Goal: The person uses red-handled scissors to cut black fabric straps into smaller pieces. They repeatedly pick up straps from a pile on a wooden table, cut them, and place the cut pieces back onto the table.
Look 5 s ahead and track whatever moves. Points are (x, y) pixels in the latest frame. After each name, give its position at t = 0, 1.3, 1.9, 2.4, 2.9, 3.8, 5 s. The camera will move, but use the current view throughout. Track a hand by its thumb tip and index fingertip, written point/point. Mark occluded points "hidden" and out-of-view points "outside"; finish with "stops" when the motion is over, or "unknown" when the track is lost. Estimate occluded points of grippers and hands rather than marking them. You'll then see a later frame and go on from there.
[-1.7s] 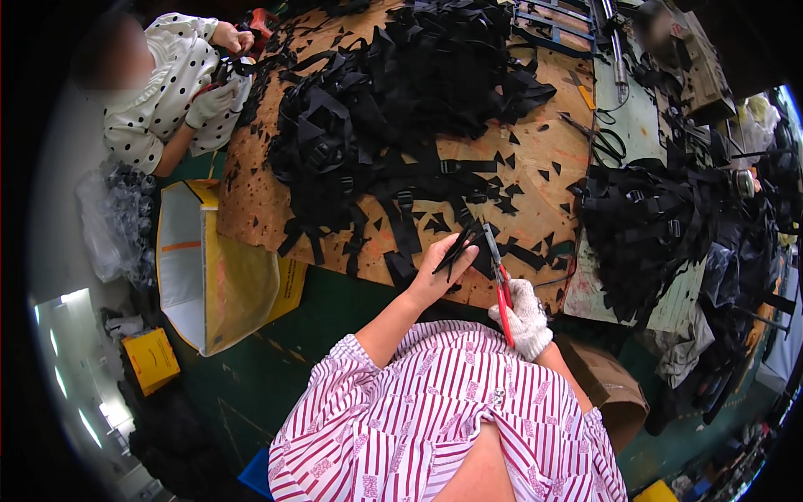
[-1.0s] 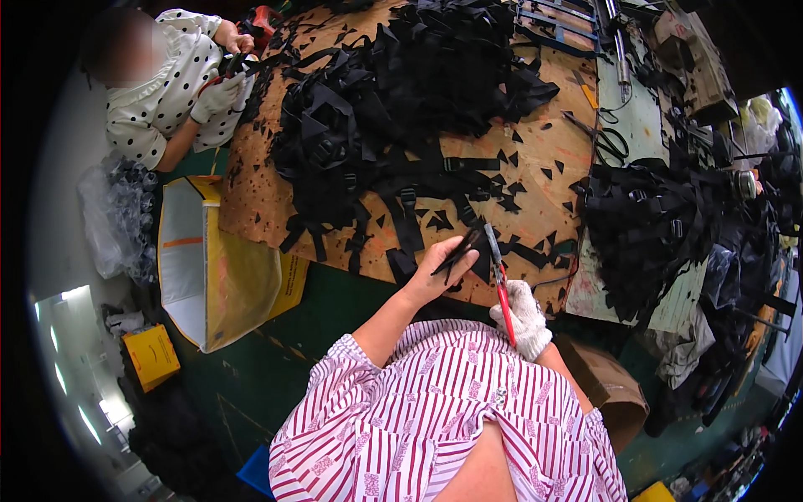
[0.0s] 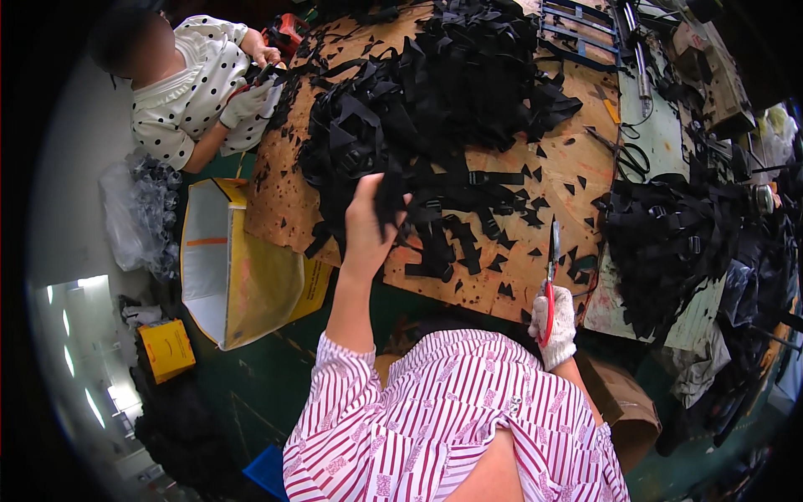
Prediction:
red-handled scissors: (550, 280) (545, 279) (534, 279) (522, 283) (523, 283) stops
bunch of black fabric straps: (390, 201) (408, 186) (457, 216) (471, 235) (478, 244) (482, 252) (485, 253)
left hand: (406, 199)/(403, 188) (397, 177)/(393, 153) (467, 225)/(468, 230) (491, 238)/(490, 242) (499, 247)/(493, 253) (500, 256)/(494, 256) (506, 253)/(501, 259)
right hand: (539, 298)/(543, 292) (535, 299)/(540, 293) (522, 309)/(533, 294) (517, 315)/(527, 292) (513, 312)/(523, 296) stops

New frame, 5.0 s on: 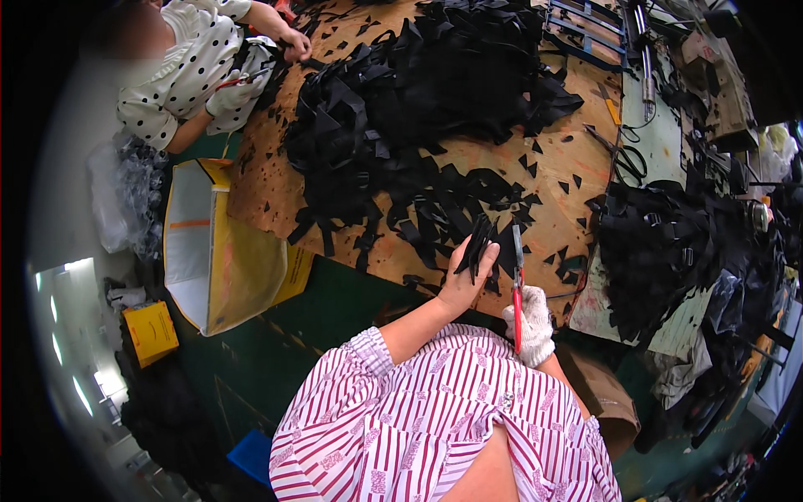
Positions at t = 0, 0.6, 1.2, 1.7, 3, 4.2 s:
red-handled scissors: (518, 282) (514, 280) (513, 281) (513, 282) (549, 274) (537, 273)
bunch of black fabric straps: (477, 247) (477, 253) (480, 251) (481, 253) (468, 254) (395, 150)
left hand: (499, 249)/(493, 254) (496, 254)/(489, 257) (497, 255)/(491, 253) (496, 255)/(487, 260) (468, 258)/(466, 241) (400, 162)/(392, 152)
right hand: (503, 309)/(514, 296) (503, 309)/(514, 289) (502, 305)/(504, 296) (512, 307)/(502, 299) (544, 292)/(531, 286) (530, 288)/(525, 285)

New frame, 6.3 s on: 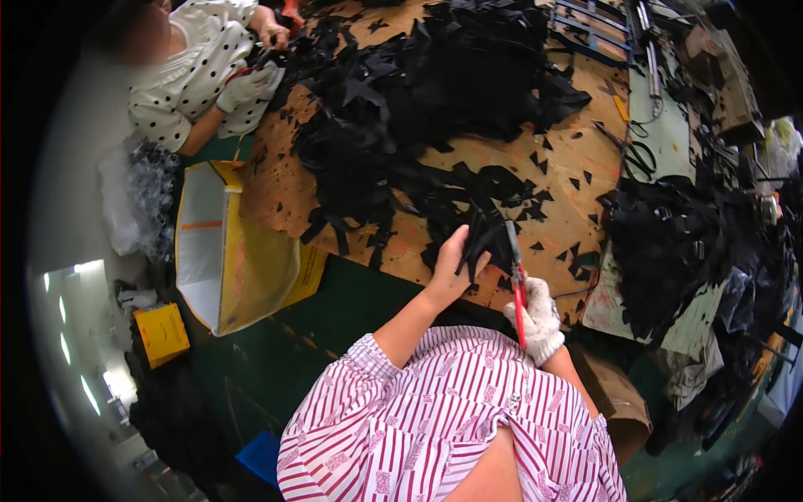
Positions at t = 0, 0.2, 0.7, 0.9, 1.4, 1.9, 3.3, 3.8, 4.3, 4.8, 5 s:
red-handled scissors: (517, 276) (517, 277) (540, 263) (549, 261) (543, 266) (539, 267) (551, 275) (531, 284) stops
bunch of black fabric straps: (482, 243) (479, 241) (490, 265) (484, 260) (391, 137) (406, 122) (481, 231) (484, 233) (488, 242) (488, 257) (486, 255)
left hand: (486, 253)/(479, 226) (487, 251)/(482, 240) (498, 274)/(500, 259) (483, 271)/(489, 247) (411, 143)/(409, 145) (429, 133)/(427, 134) (507, 240)/(503, 243) (508, 236)/(506, 238) (510, 247)/(509, 252) (511, 256)/(501, 253) (508, 253)/(498, 252)
right hand: (504, 307)/(518, 286) (505, 308)/(518, 292) (528, 289)/(533, 277) (537, 281)/(540, 273) (533, 288)/(534, 285) (531, 290)/(533, 286) (530, 304)/(544, 289) (519, 320)/(538, 293) (518, 320)/(536, 295) (519, 314)/(531, 295) (517, 318)/(526, 298)

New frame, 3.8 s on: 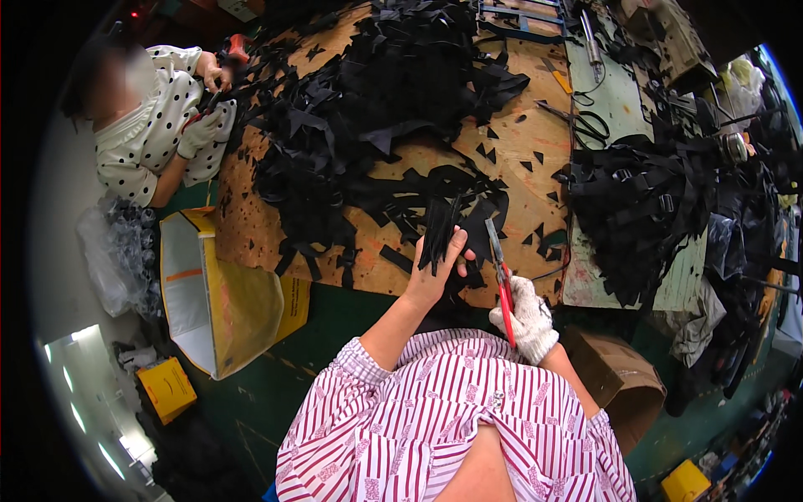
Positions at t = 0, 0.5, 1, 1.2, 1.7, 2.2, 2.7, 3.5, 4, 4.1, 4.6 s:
red-handled scissors: (501, 275) (500, 275) (499, 276) (498, 276) (497, 275) (528, 257) (525, 261) (548, 227) (557, 219) (551, 220) (553, 236)
bunch of black fabric straps: (439, 233) (445, 241) (449, 256) (447, 255) (459, 259) (460, 260) (370, 190) (447, 223) (464, 251) (454, 250) (466, 255)
left hand: (463, 231)/(463, 234) (468, 242)/(469, 247) (471, 251)/(462, 250) (468, 249)/(459, 249) (469, 254)/(462, 257) (466, 266)/(467, 258) (402, 178)/(406, 177) (456, 237)/(455, 215) (480, 268)/(487, 257) (478, 254)/(489, 245) (469, 268)/(474, 247)
right hand: (495, 313)/(509, 282) (494, 313)/(508, 285) (495, 307)/(503, 285) (493, 311)/(499, 289) (492, 306)/(499, 286) (516, 283)/(519, 273) (516, 282)/(518, 271) (518, 258)/(535, 238) (527, 252)/(538, 220) (527, 257)/(534, 228) (518, 267)/(536, 243)

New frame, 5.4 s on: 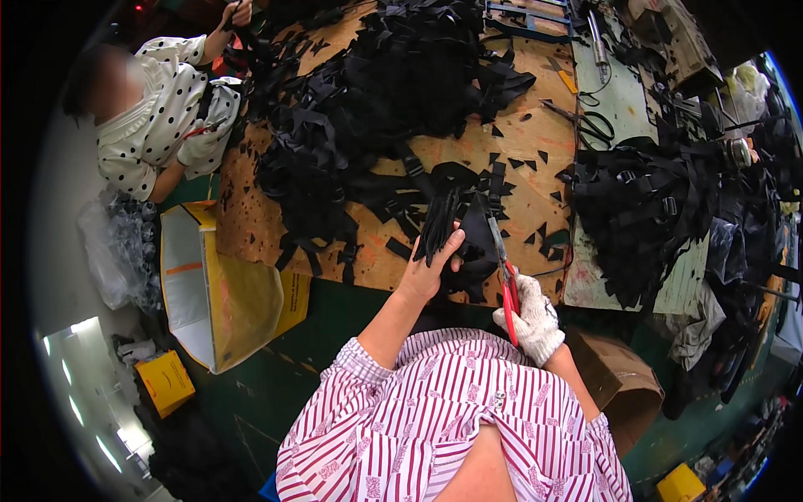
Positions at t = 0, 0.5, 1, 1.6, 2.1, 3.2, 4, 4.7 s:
red-handled scissors: (506, 266) (500, 271) (497, 275) (505, 271) (566, 255) (539, 255) (534, 210) (523, 219)
bunch of black fabric straps: (439, 226) (446, 237) (450, 244) (466, 271) (467, 251) (400, 164) (438, 237) (484, 277)
left hand: (461, 235)/(459, 231) (469, 243)/(467, 243) (467, 251)/(461, 253) (472, 276)/(470, 267) (485, 256)/(489, 243) (415, 173)/(412, 177) (452, 246)/(452, 231) (485, 274)/(488, 246)
right hand: (494, 317)/(516, 276) (491, 314)/(510, 276) (494, 310)/(505, 288) (504, 296)/(505, 288) (550, 275)/(551, 266) (527, 278)/(529, 270) (507, 246)/(527, 221) (509, 251)/(519, 238)

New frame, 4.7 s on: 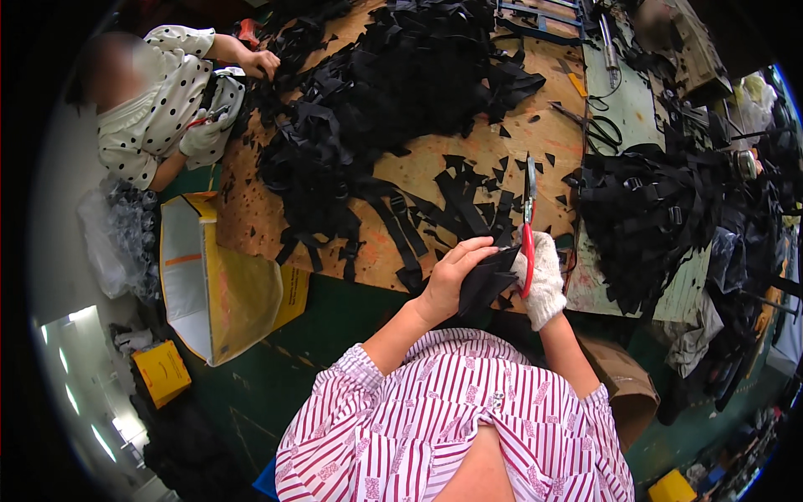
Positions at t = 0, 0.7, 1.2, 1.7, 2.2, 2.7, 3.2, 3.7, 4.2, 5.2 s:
red-handled scissors: (527, 222) (538, 231) (565, 226) (532, 239) (521, 283) (513, 283) (509, 283) (508, 280) (504, 280) (574, 226)
bunch of black fabric straps: (487, 279) (466, 245) (441, 252) (467, 256) (443, 237) (457, 247) (458, 251) (456, 249) (453, 247) (443, 253)
left hand: (488, 276)/(492, 248) (480, 256)/(478, 262) (454, 261)/(458, 253) (480, 268)/(483, 257) (461, 264)/(465, 237) (477, 254)/(471, 260) (477, 260)/(470, 262) (476, 262)/(470, 264) (473, 260)/(466, 261) (458, 263)/(464, 256)
right hand: (512, 253)/(523, 241) (509, 263)/(530, 241) (534, 252)/(558, 234) (506, 275)/(530, 253) (508, 329)/(532, 289) (503, 326)/(524, 290) (501, 321)/(520, 293) (505, 320)/(516, 295) (502, 314)/(509, 297) (553, 258)/(576, 231)

